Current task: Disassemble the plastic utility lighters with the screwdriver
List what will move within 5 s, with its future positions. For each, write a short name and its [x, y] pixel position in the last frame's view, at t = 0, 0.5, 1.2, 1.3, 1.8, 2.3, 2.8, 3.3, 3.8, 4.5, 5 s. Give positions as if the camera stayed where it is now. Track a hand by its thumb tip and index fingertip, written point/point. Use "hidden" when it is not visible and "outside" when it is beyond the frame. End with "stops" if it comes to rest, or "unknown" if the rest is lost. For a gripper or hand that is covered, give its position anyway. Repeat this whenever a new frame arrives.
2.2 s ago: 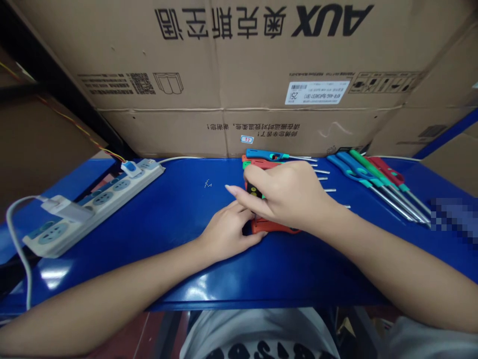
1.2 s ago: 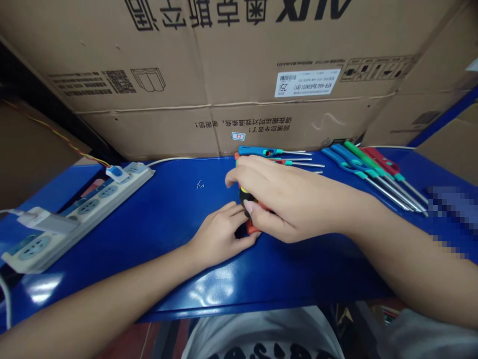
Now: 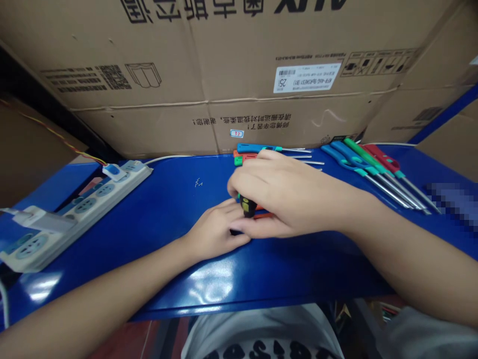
black and yellow screwdriver: [247, 204] [244, 197] [256, 200] [249, 195] [248, 195] [250, 197] stops
orange utility lighter: [261, 216] [251, 226] [256, 226] [251, 226] [252, 226] [254, 226] [260, 225] [270, 224] [252, 226] [254, 226] [259, 224]
right hand: [237, 210]/[240, 201] [240, 206]/[237, 196] [241, 203]/[242, 198] [239, 205]/[243, 196] [240, 198]/[240, 191] [239, 197]/[237, 191] [240, 198]/[240, 191] [237, 196]/[242, 192] [242, 198]/[242, 191] [240, 200]/[239, 192] [241, 196]/[238, 189]

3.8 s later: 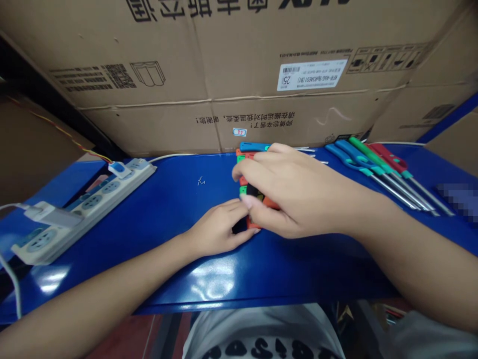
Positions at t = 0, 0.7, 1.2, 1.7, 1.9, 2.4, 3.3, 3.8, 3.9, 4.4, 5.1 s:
black and yellow screwdriver: [254, 192] [254, 193] [254, 192] [254, 191] [251, 189] [265, 160] [258, 168] [251, 178] [251, 178] [253, 176] [245, 166]
orange utility lighter: [254, 224] [256, 224] [261, 223] [264, 223] [276, 222] [283, 219] stops
left hand: [257, 231]/[259, 220] [257, 231]/[258, 220] [257, 230]/[257, 221] [257, 231]/[255, 222] [257, 230]/[257, 222] [254, 224]/[252, 225] [259, 222]/[247, 224] [205, 169]/[198, 178] [204, 171]/[197, 179] [210, 172]/[208, 173] [261, 228]/[260, 197]
right hand: [244, 196]/[244, 190] [243, 198]/[241, 191] [243, 195]/[240, 187] [245, 198]/[235, 185] [243, 203]/[242, 188] [257, 155]/[256, 154] [243, 166]/[250, 169] [247, 168]/[241, 166] [243, 172]/[244, 168] [248, 179]/[241, 170] [235, 173]/[239, 170]

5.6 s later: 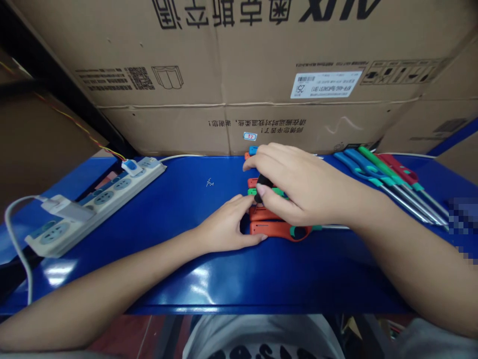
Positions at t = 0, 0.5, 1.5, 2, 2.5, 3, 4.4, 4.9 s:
orange utility lighter: [269, 214] [272, 214] [284, 215] [274, 214] [269, 215] [286, 215] stops
left hand: [266, 236]/[267, 206] [265, 227]/[264, 214] [259, 221]/[261, 211] [258, 222]/[259, 214] [258, 222]/[258, 214] stops
right hand: [255, 186]/[254, 183] [255, 185]/[248, 178] [258, 183]/[254, 176] [257, 186]/[247, 165] [253, 192]/[245, 175] [249, 191]/[251, 179] [252, 188]/[252, 183] [252, 192]/[252, 182]

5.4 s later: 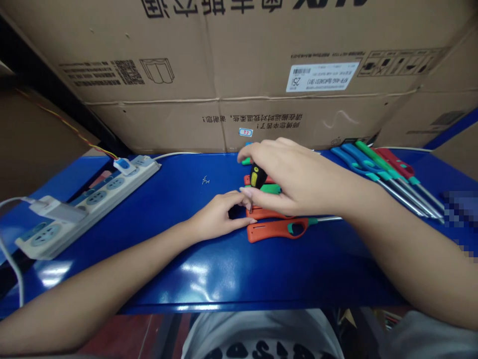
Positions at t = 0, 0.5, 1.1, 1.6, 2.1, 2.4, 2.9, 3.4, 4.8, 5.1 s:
black and yellow screwdriver: [257, 177] [257, 176] [260, 179] [293, 149] [292, 169] [292, 158] [270, 160] [261, 161] [254, 163] [277, 135]
orange utility lighter: [273, 213] [272, 213] [279, 213] [283, 211] stops
green utility lighter: [273, 188] [273, 188] [273, 188] [273, 188] [284, 197] [284, 197] [284, 197] [284, 197] [280, 198] [279, 197]
left hand: [255, 220]/[251, 212] [254, 221]/[251, 212] [255, 221]/[251, 212] [255, 215]/[252, 215] [255, 216]/[250, 216] [256, 210]/[248, 214] [219, 173]/[212, 184] [208, 174]/[202, 179] [253, 205]/[258, 194] [250, 204]/[255, 192]
right hand: [248, 187]/[244, 173] [251, 184]/[241, 167] [246, 185]/[249, 180] [283, 149]/[287, 152] [279, 165]/[292, 168] [281, 153]/[288, 158] [259, 156]/[264, 160] [244, 167]/[255, 157] [245, 169]/[244, 155] [263, 143]/[265, 132]

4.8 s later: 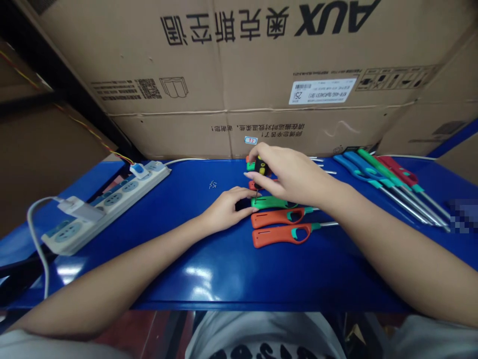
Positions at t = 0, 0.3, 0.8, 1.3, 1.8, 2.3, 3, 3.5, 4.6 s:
black and yellow screwdriver: [259, 170] [281, 145] [307, 178] [316, 192] [296, 203] [293, 204] [297, 202] [315, 180] [343, 188]
green utility lighter: [283, 202] [283, 201] [273, 193] [253, 182] [240, 191] [236, 192] [238, 189] [254, 174] [278, 198]
left hand: [258, 209]/[263, 199] [255, 208]/[260, 197] [246, 188]/[247, 177] [214, 166]/[219, 160] [199, 173]/[208, 164] [203, 171]/[205, 165] [199, 172]/[207, 164] [196, 169]/[196, 166] [235, 201]/[237, 181]
right hand: [251, 175]/[250, 162] [268, 151]/[270, 142] [290, 187]/[298, 186] [291, 198]/[296, 208] [274, 208]/[284, 218] [277, 206]/[287, 211] [274, 207]/[288, 217] [286, 190]/[296, 197] [324, 204]/[327, 207]

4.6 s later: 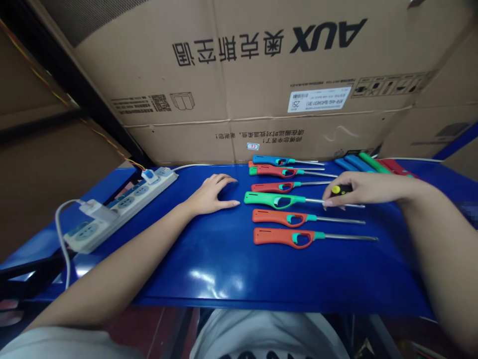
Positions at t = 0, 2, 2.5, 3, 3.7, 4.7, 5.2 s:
black and yellow screwdriver: [342, 189] hidden [385, 168] [357, 171] [320, 175] [314, 180] [313, 179]
orange utility lighter: [295, 237] hidden [363, 170] [351, 174] hidden [347, 169] [347, 169]
orange utility lighter: [290, 218] hidden [374, 158] [369, 156] [380, 162] stops
green utility lighter: [279, 200] hidden [385, 155] [385, 153] [400, 165] stops
red utility lighter: [281, 187] [287, 185] [288, 189] [288, 192] [292, 215] [292, 215] [300, 238]
red utility lighter: [284, 173] [289, 171] [288, 178] [282, 181] [280, 197] [282, 205] [288, 220]
green utility lighter: [253, 171] [253, 171] [253, 171] [280, 172] [285, 186] [285, 193] [289, 206]
blue utility lighter: [278, 161] [278, 161] [278, 161] [278, 161] [282, 163] [284, 183] [287, 193]
orange utility lighter: [251, 164] [251, 164] [251, 164] [251, 164] hidden [281, 174] [281, 184]
left hand: [237, 204]/[239, 184] [280, 190]/[285, 172] [278, 196]/[284, 179] [282, 198]/[284, 176] [282, 176]/[281, 163] [281, 193]/[282, 179] [292, 227]/[290, 195]

